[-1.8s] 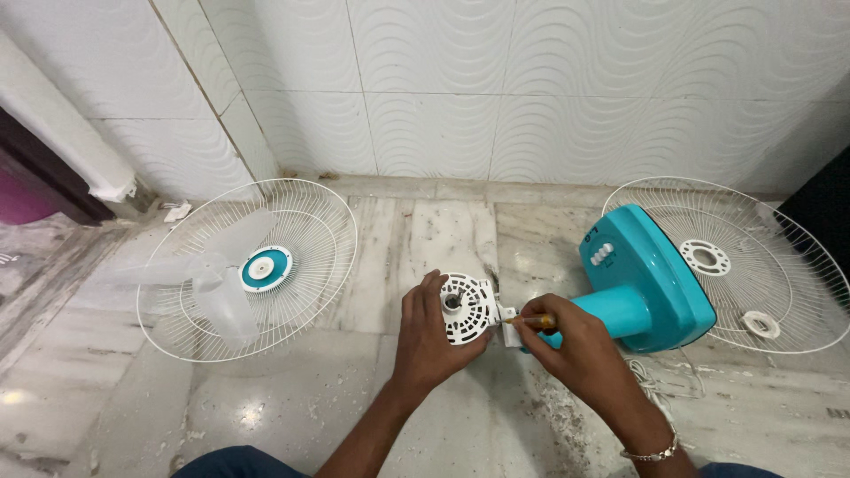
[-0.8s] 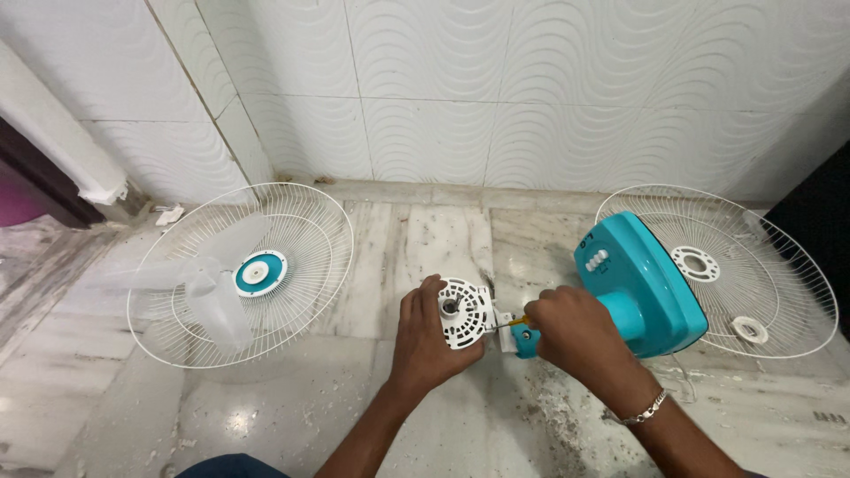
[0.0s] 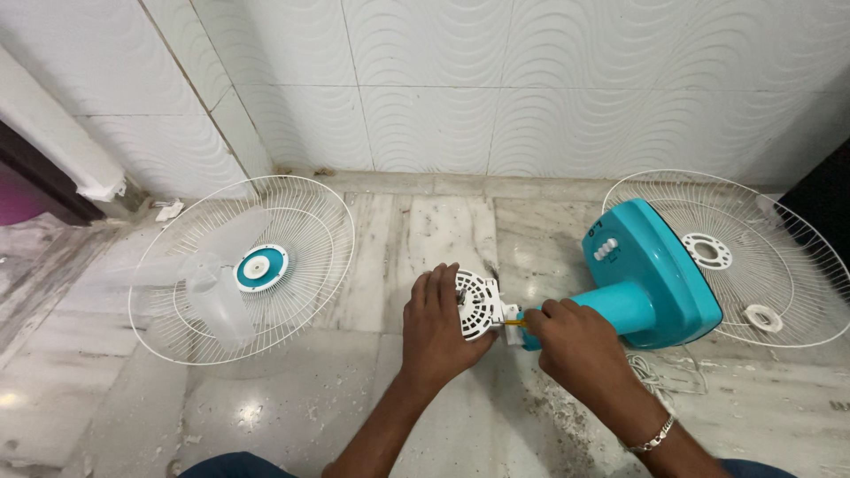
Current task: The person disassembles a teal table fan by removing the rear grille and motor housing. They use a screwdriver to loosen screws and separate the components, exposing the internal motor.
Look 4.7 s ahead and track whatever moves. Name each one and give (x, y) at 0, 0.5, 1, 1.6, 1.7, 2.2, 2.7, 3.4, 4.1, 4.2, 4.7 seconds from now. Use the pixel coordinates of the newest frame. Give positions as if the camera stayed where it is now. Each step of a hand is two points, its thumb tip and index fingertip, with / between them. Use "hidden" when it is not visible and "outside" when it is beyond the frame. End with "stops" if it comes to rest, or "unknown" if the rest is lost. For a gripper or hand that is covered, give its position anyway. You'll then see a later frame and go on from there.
yellow-handled screwdriver: (526, 323) (523, 324) (520, 329) (523, 337) (523, 337) (543, 334) (539, 287) (518, 274) (504, 271) (513, 270) (526, 285)
left hand: (493, 334)/(452, 265) (493, 336)/(450, 270) (492, 334)/(454, 278) (488, 330)/(452, 277) (486, 329)/(453, 278) (492, 329)/(454, 278) (494, 337)/(451, 268) (489, 357)/(461, 280) (485, 348)/(464, 281) stops
right hand: (554, 341)/(536, 325) (551, 346)/(541, 333) (544, 360)/(543, 349) (541, 358)/(533, 330) (535, 357)/(532, 337) (548, 346)/(552, 347) (554, 297)/(543, 285) (544, 282)/(522, 265) (522, 269)/(519, 269) (536, 270)/(523, 268) (536, 288)/(523, 280)

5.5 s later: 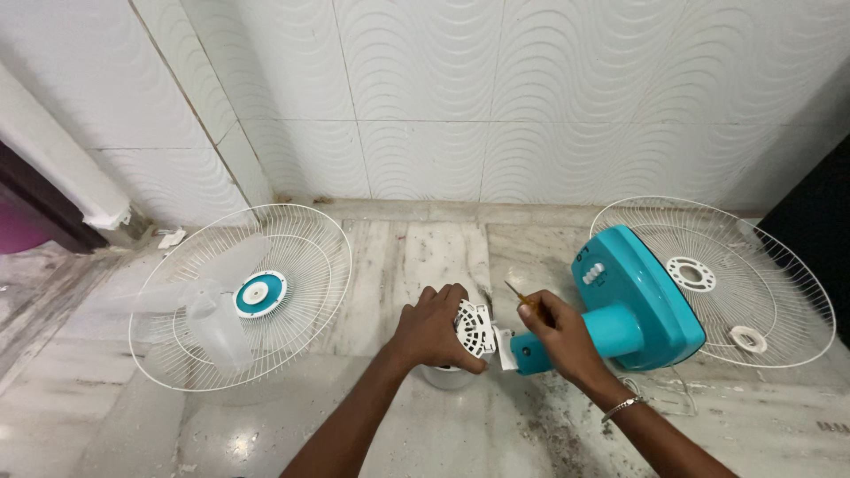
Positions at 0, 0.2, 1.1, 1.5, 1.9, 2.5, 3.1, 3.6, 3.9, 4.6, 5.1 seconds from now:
yellow-handled screwdriver: (526, 301) (512, 313) (509, 313) (501, 312) (500, 316) (565, 342) (573, 373) (602, 377) (580, 380) (508, 319) (501, 357)
left hand: (477, 371)/(464, 306) (480, 371)/(462, 303) (474, 378)/(426, 291) (472, 366)/(432, 296) (472, 366)/(431, 295) (475, 375)/(421, 289) (469, 371)/(428, 288) (472, 375)/(434, 292) (477, 376)/(433, 292) (473, 379)/(434, 297) (470, 382)/(426, 293)
right hand: (523, 310)/(523, 316) (503, 321)/(504, 316) (492, 308)/(486, 286) (477, 319)/(476, 294) (477, 317)/(477, 294) (550, 340)/(547, 312) (577, 377)/(565, 322) (570, 371)/(586, 325) (556, 376)/(565, 334) (521, 324)/(521, 311) (516, 350)/(514, 343)

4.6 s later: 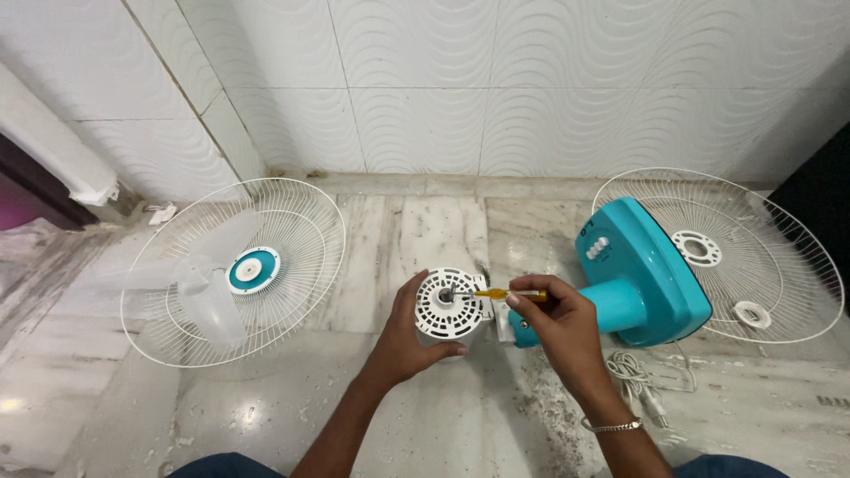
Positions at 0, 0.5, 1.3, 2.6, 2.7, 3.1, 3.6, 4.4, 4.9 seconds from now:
teal table fan body with white motor housing: (600, 305) (593, 306) (591, 303) (562, 270) stops
yellow-handled screwdriver: (501, 293) (493, 331) (565, 337) (588, 320) (586, 319) (528, 311) (488, 302) (473, 326) (461, 335)
left hand: (465, 354)/(425, 272) (462, 357)/(417, 268) (465, 343)/(414, 271) (459, 333)/(396, 272) (463, 338)/(400, 272) (443, 352)/(406, 267) (443, 357)/(411, 262) (442, 352)/(412, 262) (439, 350)/(410, 260)
right hand: (514, 298)/(515, 285) (509, 325)/(506, 318) (581, 298)/(566, 313) (566, 293)/(554, 307) (577, 287)/(557, 305) (537, 285)/(520, 311) (487, 304)/(483, 297) (476, 337)/(473, 321) (461, 344)/(463, 327)

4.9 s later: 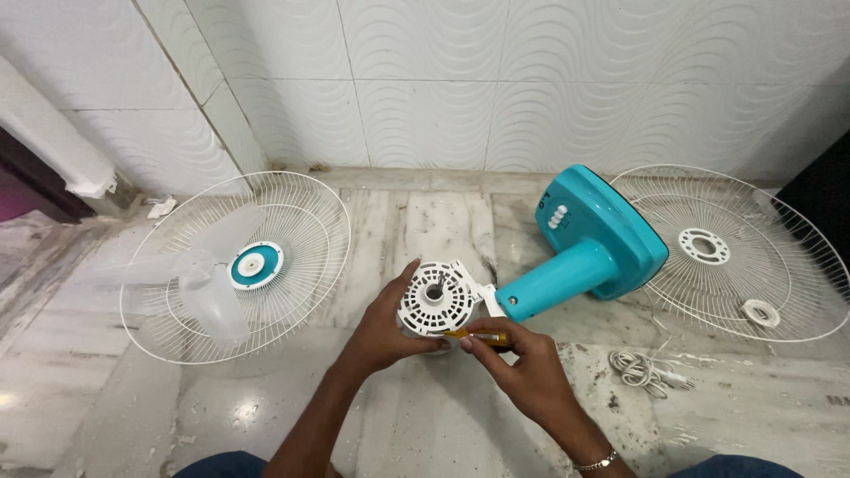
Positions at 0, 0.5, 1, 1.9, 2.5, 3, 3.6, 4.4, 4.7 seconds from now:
teal table fan body with white motor housing: (571, 272) (569, 272) (566, 270) (571, 270) (570, 270) (570, 269) (570, 268) (571, 268) (583, 300)
yellow-handled screwdriver: (467, 335) (442, 318) (470, 335) (466, 329) (464, 342) (530, 307) (575, 315) (531, 310) (540, 335)
right hand: (467, 344)/(469, 327) (432, 328)/(445, 330) (464, 340)/(463, 336) (462, 335)/(464, 330) (466, 344)/(460, 340) (535, 306)/(527, 304) (596, 287)/(577, 303) (531, 318)/(515, 272) (539, 344)/(525, 293)

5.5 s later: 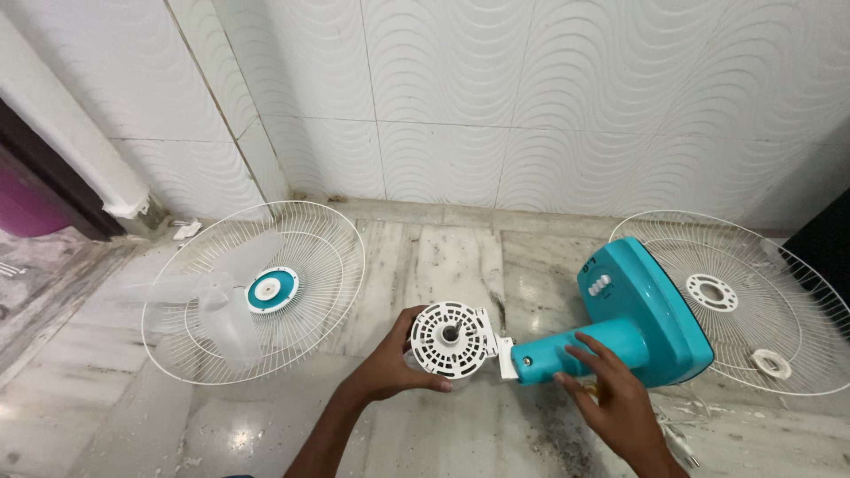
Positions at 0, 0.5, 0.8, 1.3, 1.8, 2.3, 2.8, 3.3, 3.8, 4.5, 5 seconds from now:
yellow-handled screwdriver: (592, 392) (597, 359) (531, 328) (465, 300) (455, 298) (440, 303) (437, 296) (445, 288) (449, 287) (435, 283) (437, 283)
left hand: (448, 389)/(433, 307) (446, 393)/(434, 307) (448, 402)/(433, 308) (455, 399)/(434, 315) stops
right hand: (558, 377)/(565, 345) (617, 323)/(593, 345) (538, 323)/(530, 325) (466, 302)/(464, 293) (453, 302)/(455, 282) (436, 315)/(434, 294) (426, 312)/(438, 301) (438, 291)/(445, 275) (441, 286)/(448, 270) (425, 284)/(437, 241) (432, 284)/(438, 265)

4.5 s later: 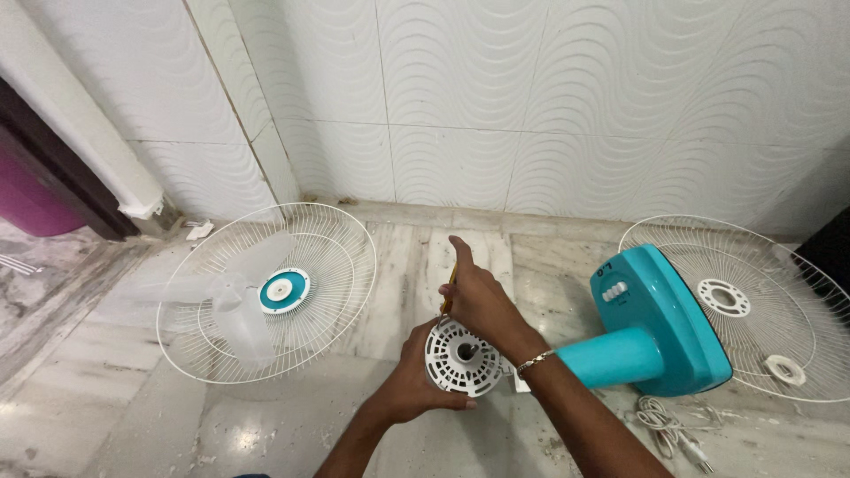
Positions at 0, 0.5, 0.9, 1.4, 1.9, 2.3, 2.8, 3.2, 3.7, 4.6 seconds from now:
yellow-handled screwdriver: (450, 287) (452, 288) (447, 287) (459, 293) (493, 275) (545, 303) (516, 351) (511, 350) (511, 347) (531, 343)
right hand: (441, 288)/(452, 245) (447, 288)/(453, 270) (445, 286)/(446, 270) (456, 288)/(453, 277) (497, 268)/(496, 251) (517, 312)/(515, 283) (488, 395)/(493, 309) (489, 389)/(497, 306) (487, 387)/(495, 305) (500, 356)/(511, 316)

